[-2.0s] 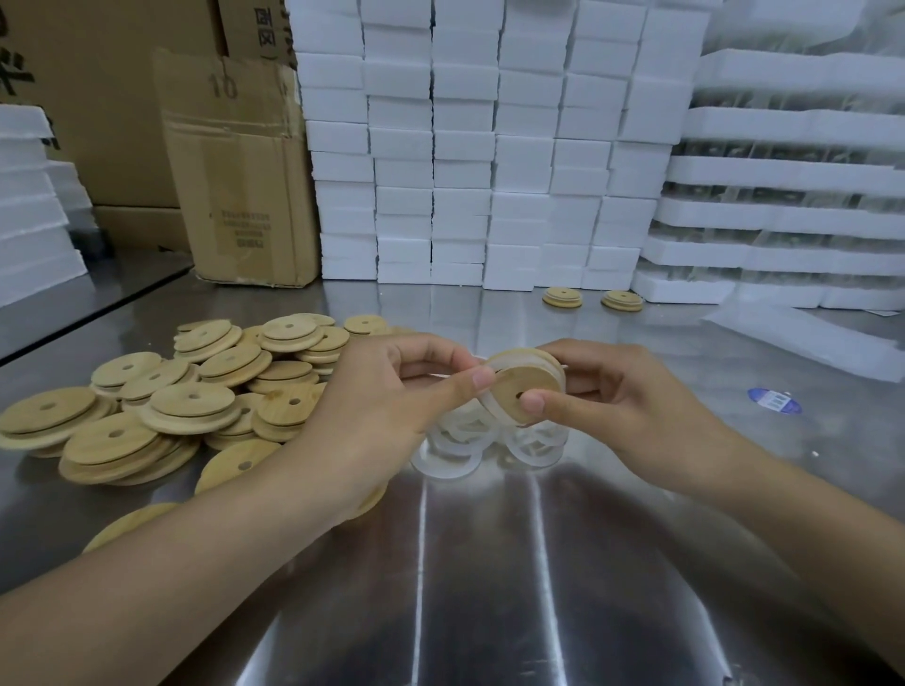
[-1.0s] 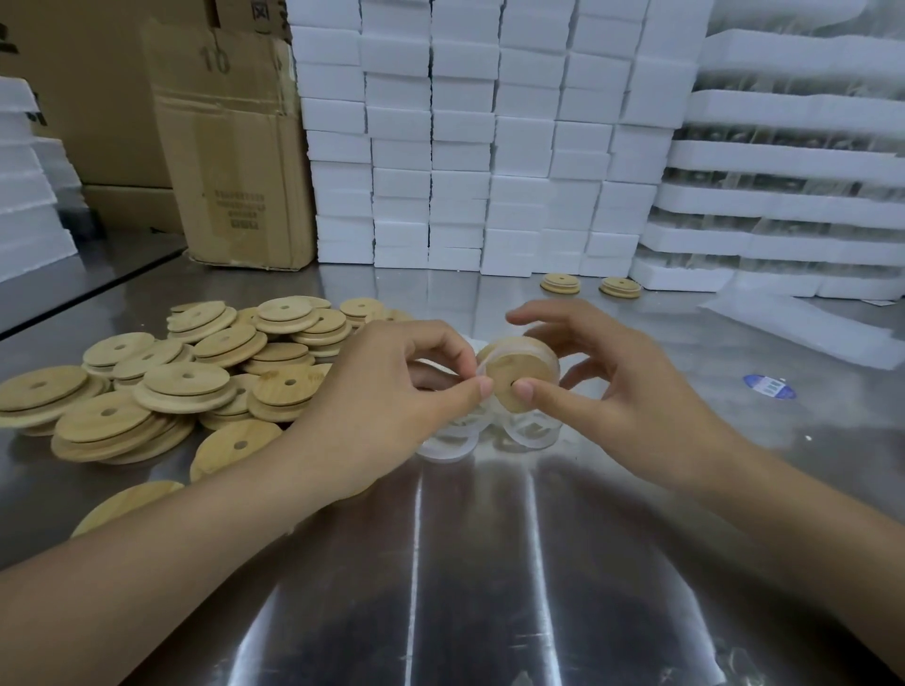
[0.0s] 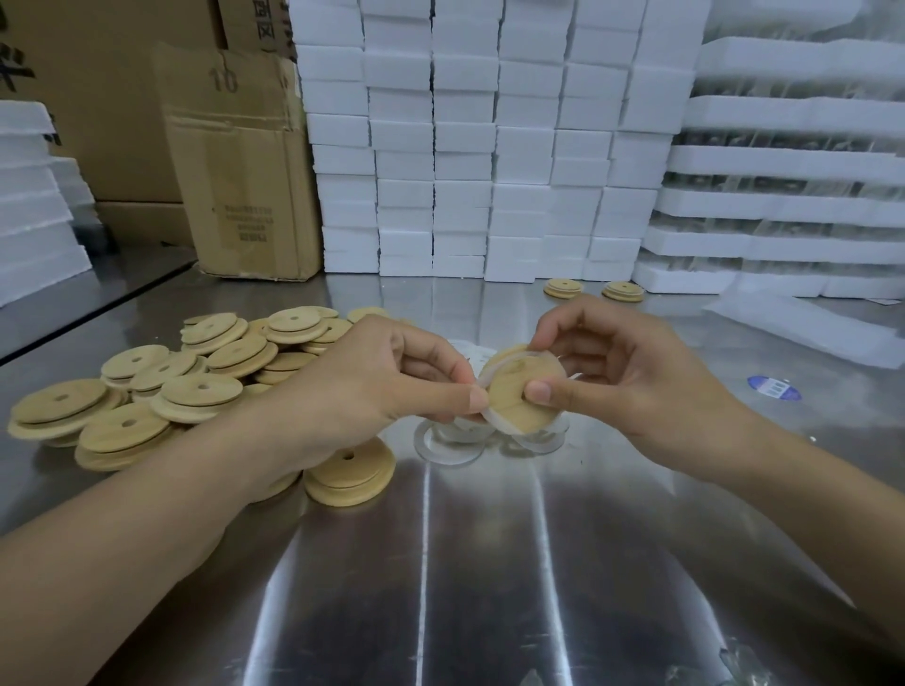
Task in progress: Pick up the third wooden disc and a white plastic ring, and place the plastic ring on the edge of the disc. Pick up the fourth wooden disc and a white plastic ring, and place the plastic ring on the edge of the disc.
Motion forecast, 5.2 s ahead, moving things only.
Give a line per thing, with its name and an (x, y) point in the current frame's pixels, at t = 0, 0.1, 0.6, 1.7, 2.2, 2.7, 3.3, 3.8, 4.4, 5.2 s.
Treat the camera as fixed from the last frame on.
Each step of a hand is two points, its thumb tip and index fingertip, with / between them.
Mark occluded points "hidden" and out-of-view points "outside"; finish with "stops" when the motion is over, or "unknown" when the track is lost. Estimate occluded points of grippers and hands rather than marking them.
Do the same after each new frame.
wooden disc with center hole: (522, 389) (523, 390) (524, 384) (529, 367) (557, 348) (602, 349) (595, 296) stops
white plastic ring: (522, 393) (522, 393) (522, 389) (525, 370) (555, 352) (603, 350) hidden hidden hidden hidden
wooden disc with center hole: (298, 397) (298, 397) (298, 397) (298, 397) (298, 397) hidden hidden (334, 394) (396, 390) (496, 372)
white plastic ring: hidden hidden hidden hidden hidden hidden hidden hidden (538, 388) (508, 407)
left hand: (485, 408)/(474, 395) (487, 406)/(477, 395) (489, 406)/(473, 416) (489, 386)/(495, 381) (461, 369)/(477, 368) (397, 330)/(416, 330) (384, 368)/(396, 340) (357, 409)/(358, 353) (430, 404)/(427, 352) (475, 345)/(504, 349)
right hand: (535, 392)/(541, 355) (533, 390)/(537, 355) (525, 386)/(530, 350) (538, 368)/(533, 323) (547, 374)/(559, 326) (579, 383)/(601, 348) (579, 385)/(595, 356) (551, 394)/(539, 390) (561, 370)/(565, 374) (515, 369)/(526, 382)

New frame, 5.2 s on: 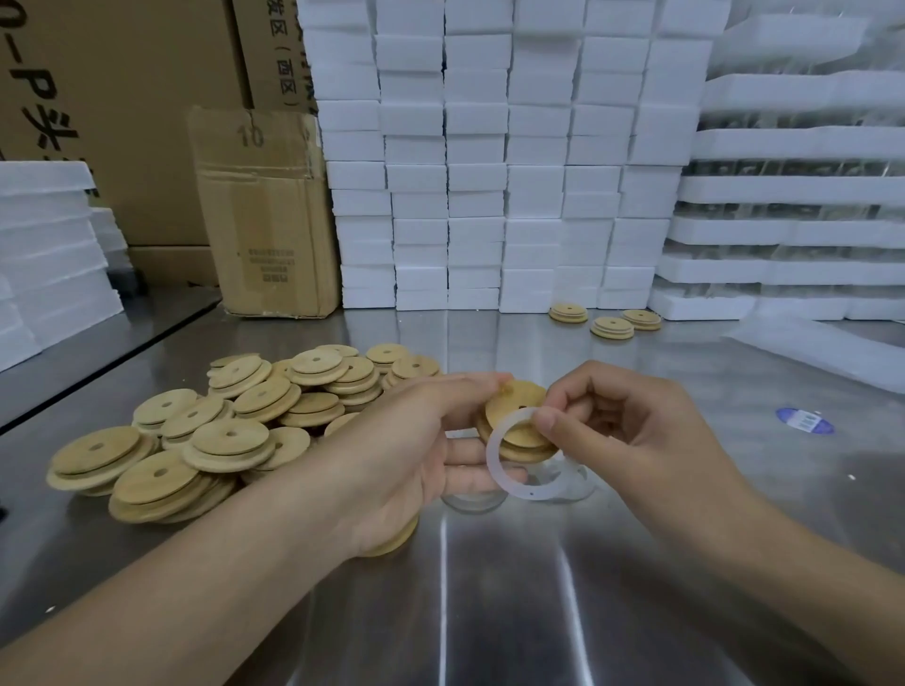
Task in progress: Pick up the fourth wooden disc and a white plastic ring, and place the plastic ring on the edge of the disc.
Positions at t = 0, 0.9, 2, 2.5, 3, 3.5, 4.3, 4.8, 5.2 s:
wooden disc with center hole: (519, 420) (534, 421) (528, 380) (533, 382) (531, 409) (531, 401) (560, 428) (553, 413) (554, 402)
white plastic ring: (532, 454) (532, 414) (533, 387) (537, 386) (529, 397) (529, 391) (565, 424) (554, 410) (555, 402)
left hand: (496, 388)/(524, 392) (506, 402)/(526, 368) (502, 381)/(524, 342) (520, 390)/(485, 406) (517, 417)/(482, 425) (513, 408)/(492, 429) (530, 439)/(511, 471) (532, 447)/(532, 470) (526, 426)/(526, 451)
right hand: (537, 414)/(549, 428) (558, 390)/(562, 404) (531, 401)/(533, 425) (542, 400)/(528, 404) (547, 393)/(522, 411) (547, 393)/(519, 404) (549, 408)/(529, 432) (545, 399)/(530, 408) (554, 389)/(528, 406)

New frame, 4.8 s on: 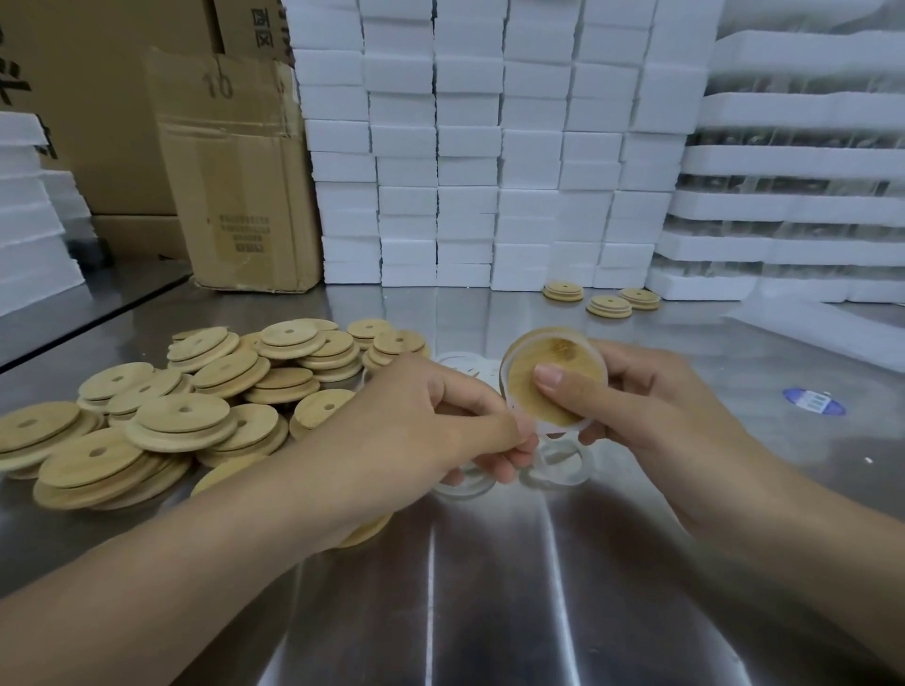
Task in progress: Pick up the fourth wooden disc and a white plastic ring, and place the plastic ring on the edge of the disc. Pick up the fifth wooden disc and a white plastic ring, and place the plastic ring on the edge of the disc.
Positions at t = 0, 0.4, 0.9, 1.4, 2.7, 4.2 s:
wooden disc with center hole: (554, 379) (556, 369) (559, 379) hidden hidden (626, 283)
wooden disc with center hole: (325, 413) (325, 413) (325, 413) (325, 413) hidden (424, 367)
left hand: (527, 423)/(527, 450) (520, 400)/(520, 428) (521, 395)/(507, 411) unknown
right hand: (543, 369)/(525, 380) (553, 358)/(522, 379) (538, 400)/(531, 388) unknown

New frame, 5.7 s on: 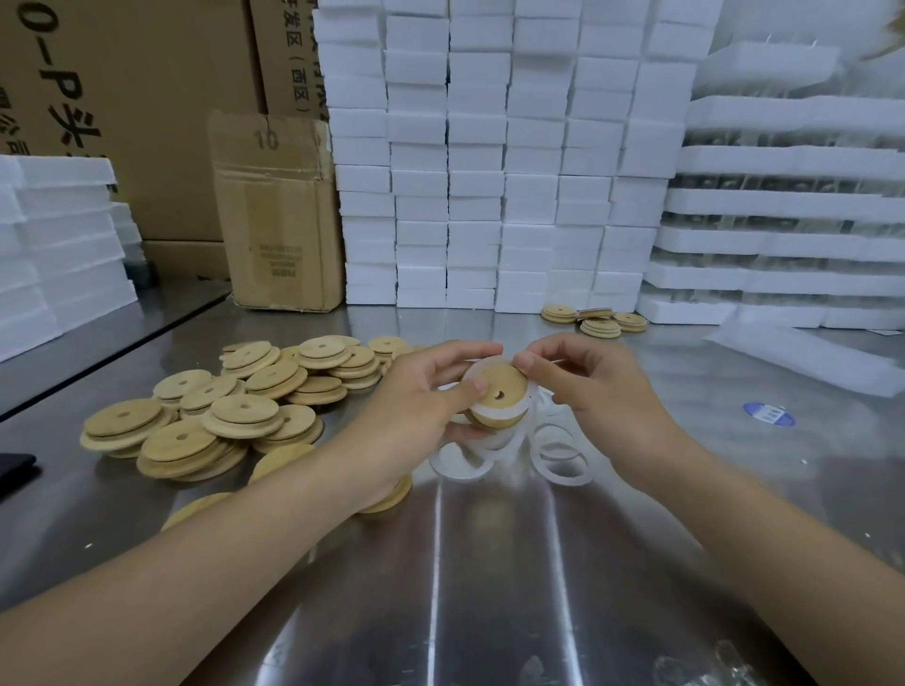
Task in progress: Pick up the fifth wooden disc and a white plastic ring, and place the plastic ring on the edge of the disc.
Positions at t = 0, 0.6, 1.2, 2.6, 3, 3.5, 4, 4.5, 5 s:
wooden disc with center hole: (498, 393) (483, 371) (477, 362) (479, 344) (506, 350) (521, 345) (515, 355) (524, 348) (615, 398)
white plastic ring: (498, 386) (484, 368) (479, 361) (478, 347) (504, 353) (519, 349) (514, 358) (524, 350) (615, 400)
left hand: (484, 380)/(499, 352) (466, 362)/(474, 331) (456, 354)/(462, 326) (455, 336)/(458, 305) (475, 336)/(463, 354) (494, 349)/(487, 401) (503, 368)/(506, 415) (491, 361)/(499, 391) (435, 332)/(448, 360)
right hand: (522, 356)/(520, 369) (517, 359)/(520, 381) (501, 374)/(514, 398) (488, 373)/(497, 403) (497, 360)/(492, 370) (524, 334)/(509, 360) (521, 343)/(504, 377) (510, 346)/(500, 351) (606, 383)/(641, 386)

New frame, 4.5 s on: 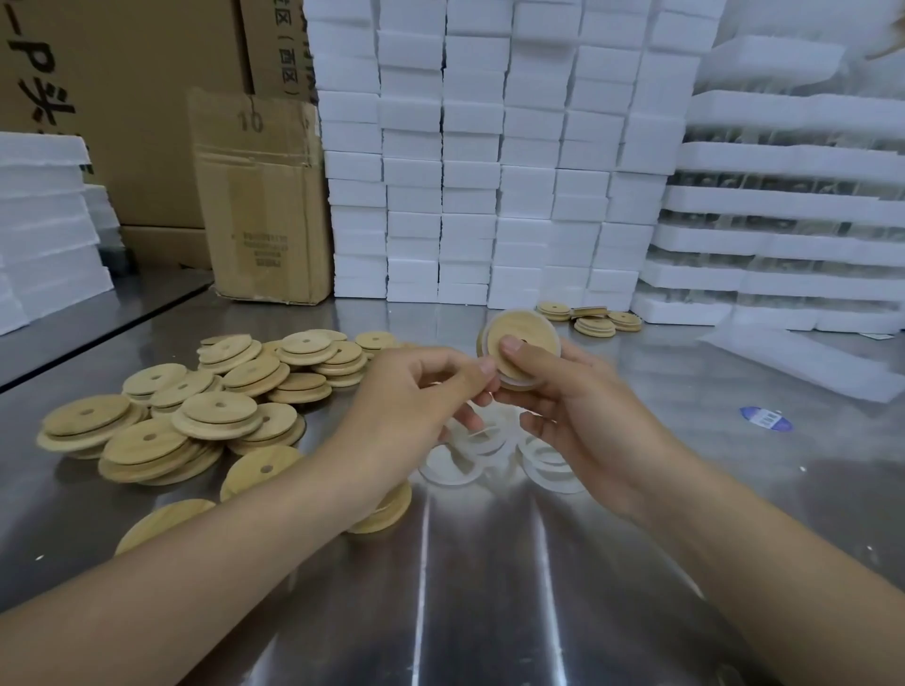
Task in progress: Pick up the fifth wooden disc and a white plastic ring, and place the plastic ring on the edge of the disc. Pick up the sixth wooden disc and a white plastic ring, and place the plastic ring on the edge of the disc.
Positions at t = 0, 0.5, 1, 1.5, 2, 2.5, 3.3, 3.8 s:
wooden disc with center hole: (519, 348) (611, 401) (541, 322) stops
white plastic ring: (519, 351) (611, 403) hidden hidden hidden hidden hidden hidden
wooden disc with center hole: (307, 347) (307, 347) (307, 347) (307, 347) (307, 347) (320, 351) (430, 359) (444, 383)
white plastic ring: hidden hidden hidden hidden hidden (567, 412) (579, 355) (559, 352)
left hand: (484, 361)/(492, 393) (425, 329)/(439, 359) (415, 333)/(416, 360) (380, 395)/(397, 378) (380, 395)/(390, 380) (340, 358)/(323, 342) (451, 357)/(429, 331) (453, 390)/(434, 353)
right hand: (504, 346)/(494, 351) (602, 385)/(637, 388) (577, 408)/(587, 357) (557, 408)/(535, 405) (553, 410)/(556, 421) (555, 417)/(562, 426) (554, 357)/(556, 363) (568, 325)/(561, 327)

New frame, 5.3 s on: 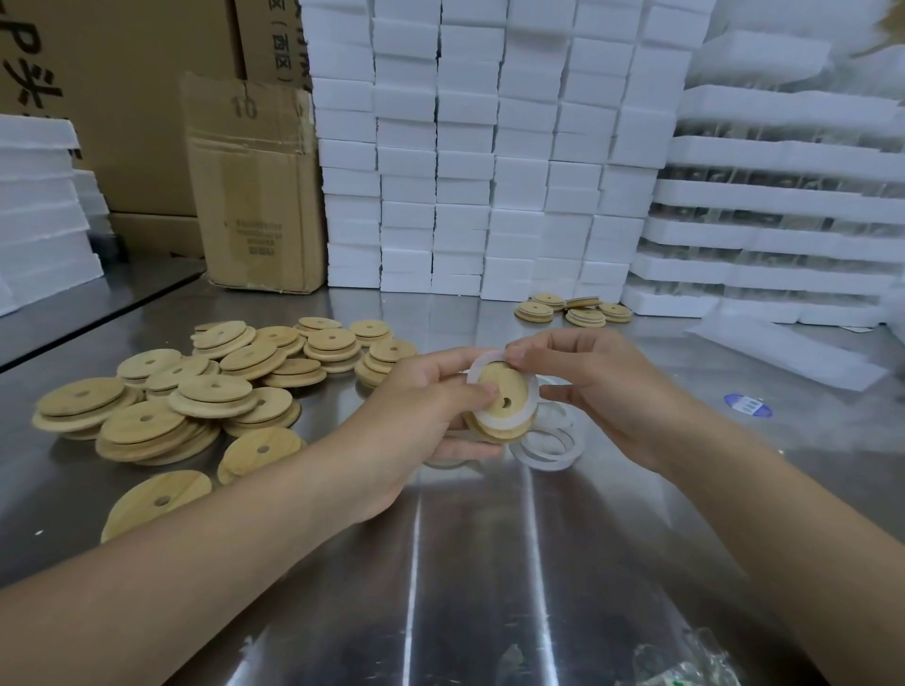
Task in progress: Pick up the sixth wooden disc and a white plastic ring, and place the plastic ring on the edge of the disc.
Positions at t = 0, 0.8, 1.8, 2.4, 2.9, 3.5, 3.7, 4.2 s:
wooden disc with center hole: (502, 400) (475, 373) (466, 352) (477, 350) (484, 351) (500, 335) (507, 340) (513, 350)
white plastic ring: (502, 390) (478, 363) (472, 348) (479, 349) (486, 348) (501, 334) (506, 339) (514, 348)
left hand: (493, 384)/(512, 358) (456, 352)/(470, 333) (452, 333)/(465, 307) (453, 334)/(468, 310) (461, 331)/(462, 322) (468, 329)/(461, 382) (485, 343)/(470, 388) (481, 345)/(476, 390)
right hand: (514, 356)/(504, 365) (512, 370)/(500, 378) (490, 355)/(504, 383) (479, 376)/(501, 403) (480, 371)/(471, 366) (502, 345)/(486, 353) (498, 346)/(483, 365) (490, 391)/(485, 376)

